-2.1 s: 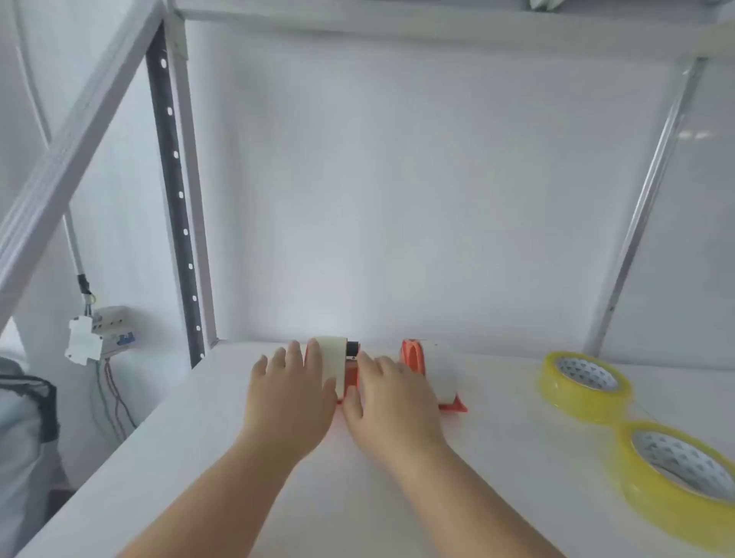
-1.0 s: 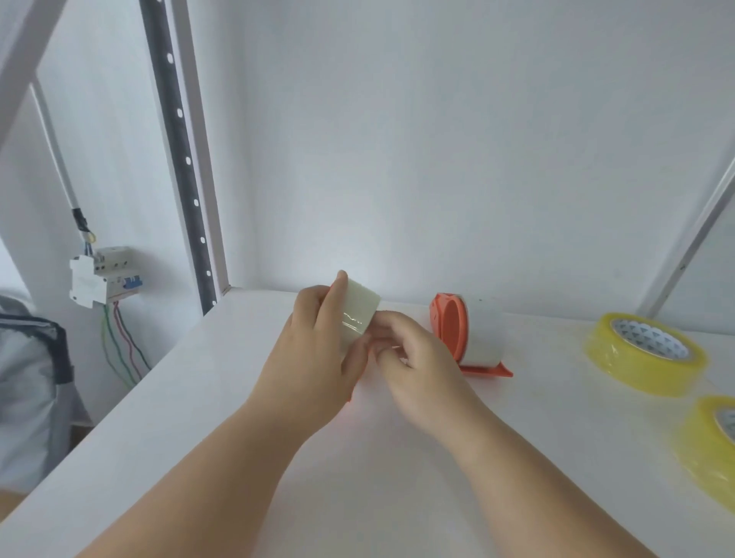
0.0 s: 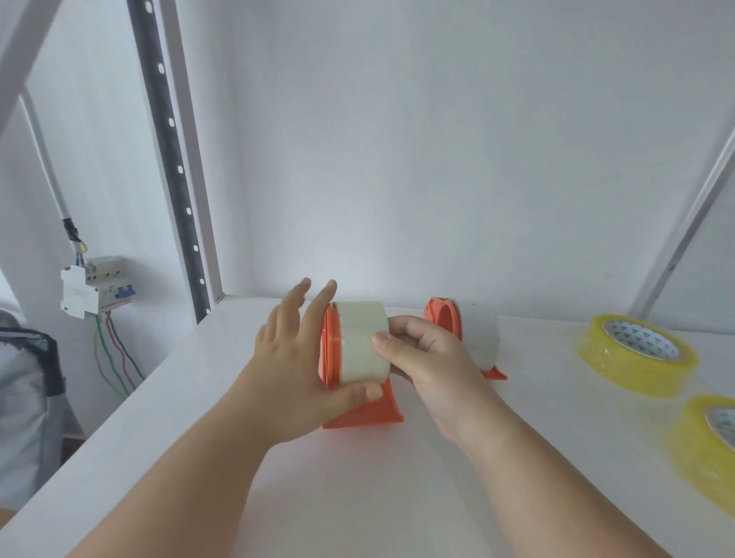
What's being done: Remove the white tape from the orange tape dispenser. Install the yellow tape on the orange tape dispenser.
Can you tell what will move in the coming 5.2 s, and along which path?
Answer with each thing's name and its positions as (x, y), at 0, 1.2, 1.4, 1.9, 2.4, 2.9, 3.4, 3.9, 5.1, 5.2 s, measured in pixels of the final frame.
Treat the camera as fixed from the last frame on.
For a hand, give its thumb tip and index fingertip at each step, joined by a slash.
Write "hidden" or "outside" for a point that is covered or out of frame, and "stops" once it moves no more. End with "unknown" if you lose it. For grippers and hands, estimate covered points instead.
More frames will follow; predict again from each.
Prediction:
orange tape dispenser: (356, 394) (340, 343) (346, 344) (352, 383) (356, 425) (372, 441) (348, 437) (336, 451) (576, 467) (588, 467)
white tape roll: (362, 342) (340, 247) (347, 250) (368, 281) (380, 305) (416, 332) (461, 331) (476, 387) (568, 375) (561, 364)
left hand: (384, 394)/(335, 276) (364, 231)/(341, 226) (368, 231)/(355, 227) (396, 267)/(386, 247) (375, 254)/(379, 234) (375, 256)/(369, 211) (334, 254)/(346, 213) (329, 267)/(342, 222) (571, 296)/(557, 255) (579, 299)/(564, 259)
right hand: (373, 338)/(360, 332) (350, 431)/(350, 388) (352, 432)/(356, 388) (361, 351)/(438, 226) (349, 358)/(379, 241) (383, 375)/(418, 261) (432, 346)/(474, 257) (444, 385)/(446, 312) (533, 370)/(528, 324) (528, 364)/(528, 317)

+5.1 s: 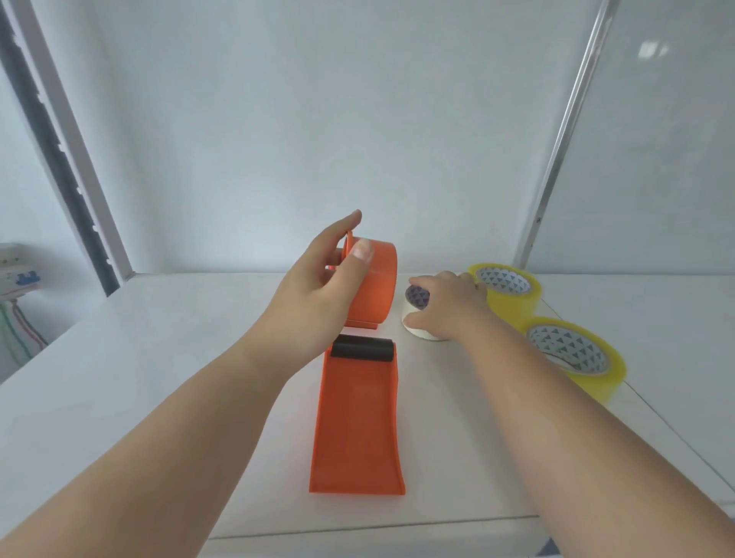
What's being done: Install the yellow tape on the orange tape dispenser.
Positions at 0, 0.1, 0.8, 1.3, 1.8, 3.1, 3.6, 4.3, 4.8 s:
orange tape dispenser: (362, 364) (371, 363) (437, 374) (474, 387) (475, 395) (469, 407) stops
white tape roll: (424, 311) (419, 304) (435, 297) (432, 294) stops
yellow tape roll: (571, 359) (571, 359) (571, 359) (571, 359) (546, 369) (504, 316) (491, 312) (479, 314) (461, 308)
left hand: (363, 235)/(366, 204) (372, 237)/(375, 207) (436, 251)/(437, 220) (474, 266)/(473, 233) (468, 274)/(463, 238) (457, 284)/(441, 242) (445, 272)/(430, 247) (442, 267)/(432, 245) (438, 258)/(422, 246)
right hand: (407, 313)/(409, 275) (406, 308)/(410, 269) (445, 293)/(442, 289) (494, 345)/(494, 319) (559, 393)/(538, 353) (522, 309)/(537, 267) (517, 330)/(532, 264) (516, 326)/(498, 269) (498, 354)/(474, 253)

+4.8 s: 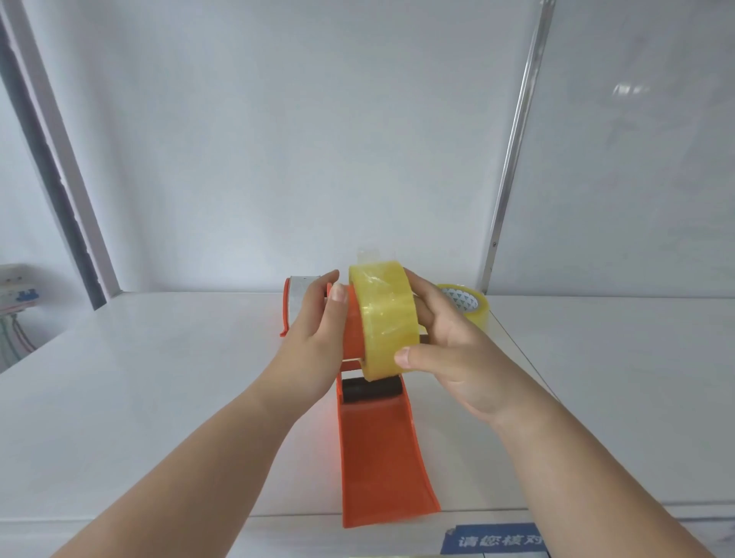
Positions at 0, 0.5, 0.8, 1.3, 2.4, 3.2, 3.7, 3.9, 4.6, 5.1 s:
orange tape dispenser: (372, 402) (371, 403) (372, 405) (363, 415) (344, 438) (321, 471) (322, 461) (322, 459) stops
yellow tape roll: (385, 320) (363, 322) (364, 322) (374, 326) (351, 355) (328, 390) (304, 427) (306, 425) (304, 417) (307, 411)
left hand: (337, 273)/(346, 265) (326, 271)/(369, 273) (361, 273)/(364, 273) (368, 278)/(392, 309) (343, 310)/(355, 276) (324, 340)/(338, 302) (290, 380)/(310, 337) (299, 368)/(318, 337) (328, 386)/(330, 328) (335, 379)/(349, 328)
right hand: (395, 357)/(382, 270) (374, 361)/(374, 262) (370, 365)/(381, 260) (364, 343)/(388, 273) (373, 322)/(368, 296) (338, 353)/(358, 333) (303, 400)/(334, 363) (308, 393)/(339, 368) (322, 371)/(356, 382) (375, 394)/(370, 397)

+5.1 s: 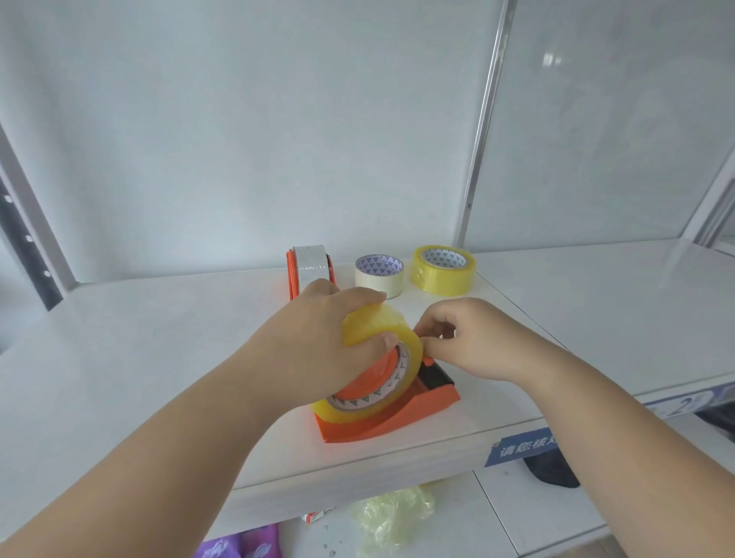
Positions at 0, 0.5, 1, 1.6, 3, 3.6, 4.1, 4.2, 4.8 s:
orange tape dispenser: (388, 400) (384, 399) (384, 398) (385, 397) (364, 373) (374, 378) (373, 377) (373, 377) (375, 371)
yellow tape roll: (367, 364) (364, 364) (362, 364) (364, 357) (340, 339) (339, 348) stops
left hand: (396, 329)/(393, 283) (394, 332)/(404, 288) (392, 332)/(408, 292) (396, 334)/(407, 299) (357, 316)/(362, 285) (372, 304)/(366, 284) (377, 320)/(365, 305) (378, 318)/(367, 300) (369, 329)/(353, 288)
right hand: (415, 343)/(412, 346) (409, 364)/(405, 345) (431, 379)/(430, 364) (400, 392)/(416, 371) (381, 346)/(377, 343) (384, 336)/(386, 345) (392, 340)/(399, 340) (390, 334)/(398, 335) (396, 312)/(402, 317)

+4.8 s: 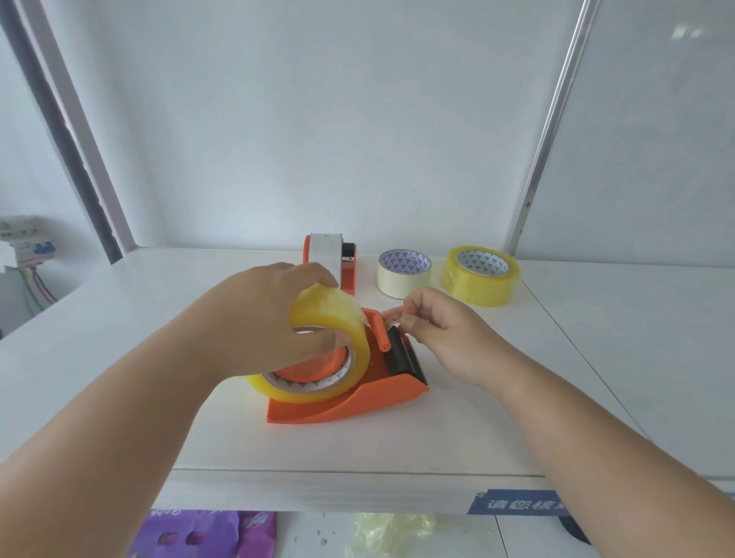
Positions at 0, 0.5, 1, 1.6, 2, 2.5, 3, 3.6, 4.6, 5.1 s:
orange tape dispenser: (348, 381) (361, 378) (368, 375) (372, 378) (368, 377) (350, 371) (310, 366) (278, 368) (245, 360) (226, 362)
yellow tape roll: (310, 345) (319, 346) (331, 345) (338, 344) (331, 349) (315, 349) (276, 334) (240, 331) (203, 335) (180, 337)
left hand: (345, 334)/(345, 285) (356, 320)/(339, 295) (369, 311)/(347, 290) (380, 316)/(368, 287) (380, 319)/(379, 272) (351, 312)/(338, 282) (309, 298)/(310, 268) (274, 297)/(285, 270) (245, 308)/(226, 292) (235, 299)/(202, 295)
right hand: (399, 317)/(402, 324) (427, 310)/(435, 316) (458, 308)/(464, 310) (410, 323)/(411, 330) (429, 315)/(429, 326) (445, 301)/(436, 315) (347, 316)/(352, 320) (323, 317)/(331, 324) (377, 293)/(381, 302) (401, 293)/(401, 302)

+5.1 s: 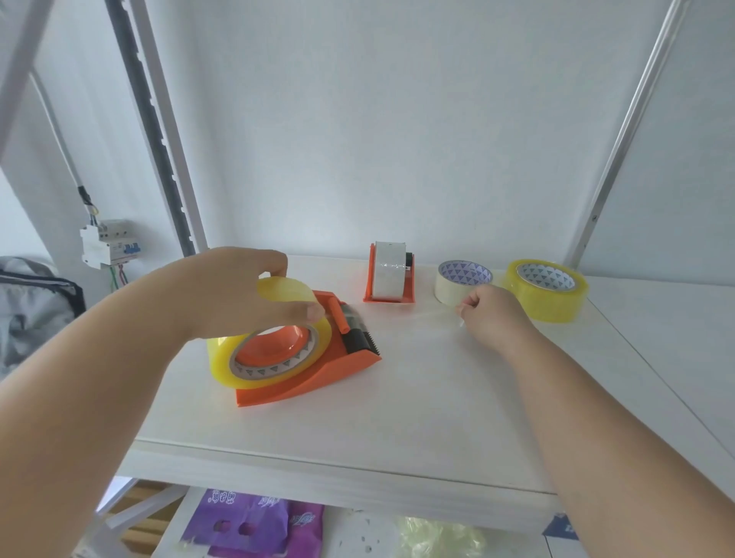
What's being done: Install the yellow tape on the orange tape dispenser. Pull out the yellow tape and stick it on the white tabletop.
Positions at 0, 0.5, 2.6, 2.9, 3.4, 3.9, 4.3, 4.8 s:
orange tape dispenser: (309, 360) (292, 366) (288, 394) (284, 400) (301, 385) (349, 357) (352, 310) (351, 280)
yellow tape roll: (270, 335) (255, 339) (262, 365) (290, 364) (339, 374) (395, 352) (401, 308) (400, 282)
left hand: (318, 302)/(290, 296) (304, 289)/(257, 301) (277, 298)/(277, 315) (295, 297)/(293, 312) (298, 272)/(341, 265) (320, 242)/(345, 270) (305, 234)/(355, 271) (314, 252)/(359, 297)
right hand: (462, 304)/(464, 313) (462, 265)/(462, 270) (273, 329)/(305, 324) (279, 318)/(314, 317) (332, 325)/(333, 303) (417, 304)/(397, 283) (432, 267)/(413, 239) (427, 246)/(420, 213)

